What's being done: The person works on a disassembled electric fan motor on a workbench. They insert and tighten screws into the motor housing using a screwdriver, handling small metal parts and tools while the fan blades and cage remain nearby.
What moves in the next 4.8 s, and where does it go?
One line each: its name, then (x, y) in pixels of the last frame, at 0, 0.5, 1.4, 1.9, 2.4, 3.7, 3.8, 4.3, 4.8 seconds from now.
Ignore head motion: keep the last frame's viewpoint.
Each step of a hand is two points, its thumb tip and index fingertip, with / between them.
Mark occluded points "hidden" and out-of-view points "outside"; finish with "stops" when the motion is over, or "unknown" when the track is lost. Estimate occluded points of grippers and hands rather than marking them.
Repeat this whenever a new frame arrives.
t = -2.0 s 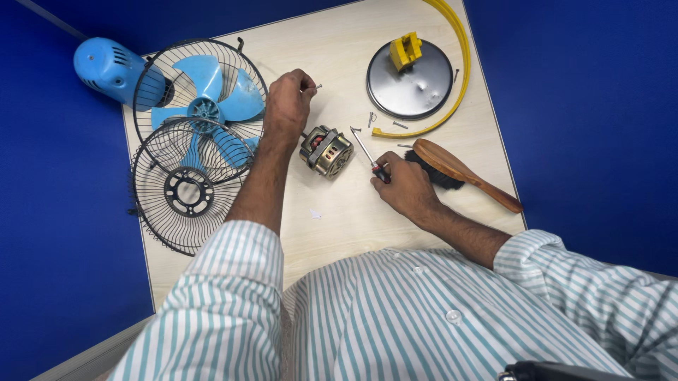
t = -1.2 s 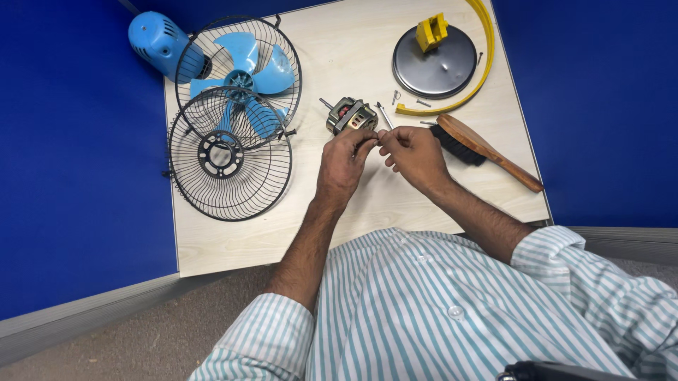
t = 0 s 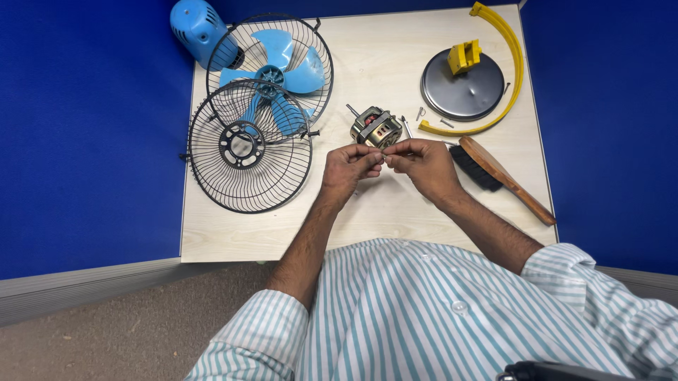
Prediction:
left hand: (376, 154)/(379, 152) (376, 159)/(377, 156) (374, 156)/(375, 153) (359, 151)/(353, 141) (365, 145)/(359, 134) (367, 144)/(364, 131) stops
right hand: (389, 159)/(388, 153) (388, 164)/(385, 159) (385, 159)/(388, 158) (392, 151)/(394, 148) (383, 150)/(385, 143) (376, 147)/(378, 143) (377, 149)/(384, 144) (376, 147)/(382, 145) (374, 144)/(379, 100)

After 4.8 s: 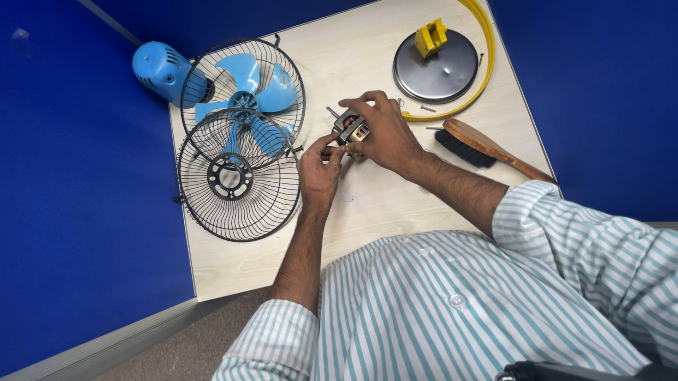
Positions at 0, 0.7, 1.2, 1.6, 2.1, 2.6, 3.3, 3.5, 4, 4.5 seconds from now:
metal fan motor: (352, 128) (351, 133) (349, 135) (352, 135) (352, 140) (353, 140) (353, 140) (353, 139) (350, 145) (349, 144)
left hand: (343, 150)/(338, 135) (343, 151)/(334, 131) (343, 154)/(338, 144) (342, 154)/(338, 143) (334, 151)/(332, 148) (324, 145)/(327, 136) (327, 142)/(327, 132) (329, 143)/(326, 135) (333, 142)/(327, 128) (333, 139)/(335, 137)
right hand: (349, 150)/(344, 105) (349, 146)/(347, 124) (352, 150)/(346, 126) (353, 151)/(348, 125) (355, 153)/(345, 123) (358, 155)/(346, 125) (359, 153)/(347, 124) (358, 151)/(346, 124) (343, 143)/(341, 134) (344, 139)/(342, 132)

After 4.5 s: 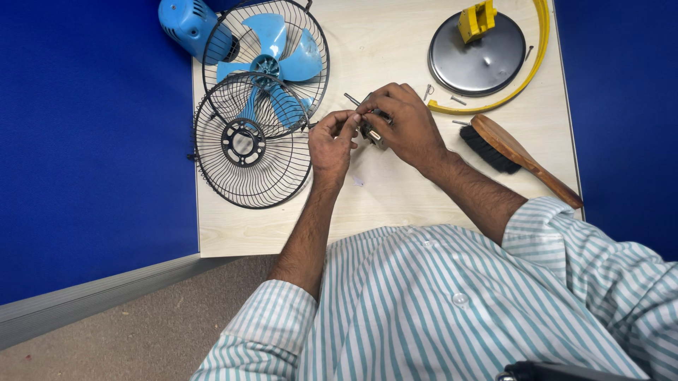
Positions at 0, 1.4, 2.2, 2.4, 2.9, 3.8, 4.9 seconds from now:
metal fan motor: (372, 125) (379, 119) stops
screwdriver with red and black handle: (440, 180) (440, 180) (440, 180) (440, 180) (440, 180) (440, 180) (426, 138)
left hand: (356, 117)/(358, 116) (358, 123)/(358, 121) (360, 119)/(360, 119) (361, 119)/(361, 119) (365, 122)/(361, 123) (371, 133)/(362, 123) (368, 133)/(361, 124)
right hand: (367, 118)/(367, 111) (376, 137)/(378, 114) (378, 134)/(380, 113) (379, 133)/(380, 113) (379, 135)/(381, 115) (377, 134)/(376, 112) (423, 150)/(431, 134)

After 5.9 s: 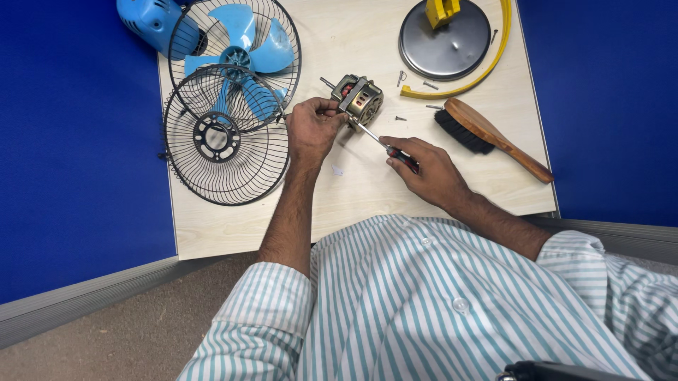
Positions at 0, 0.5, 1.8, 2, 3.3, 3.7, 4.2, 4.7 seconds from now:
right hand: (389, 164)/(383, 140) (393, 159)/(384, 136) (396, 159)/(394, 150) (395, 152)/(391, 150) (398, 163)/(409, 140) (396, 153)/(404, 141) (396, 155)/(407, 140) (401, 151)/(406, 142)

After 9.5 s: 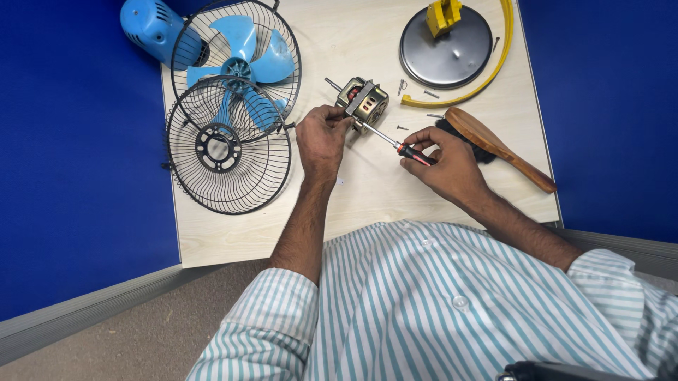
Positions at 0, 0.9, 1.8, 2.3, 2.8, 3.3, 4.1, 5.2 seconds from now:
metal fan motor: (362, 102) (363, 101) (364, 102) (366, 101) (369, 102) (371, 103) (376, 103) (377, 101)
left hand: (349, 122)/(342, 114) (351, 122)/(344, 115) (353, 122)/(346, 115) (354, 122)/(349, 114) (356, 121)/(349, 112) (357, 119)/(353, 111) (362, 120)/(357, 111) (362, 115)/(358, 107)
right hand: (404, 166)/(411, 146) (402, 163)/(407, 154) (407, 153)/(406, 153) (407, 159)/(409, 159) (407, 159)/(409, 160) (408, 158)/(406, 160) (406, 160)/(414, 150) (412, 152)/(411, 153)

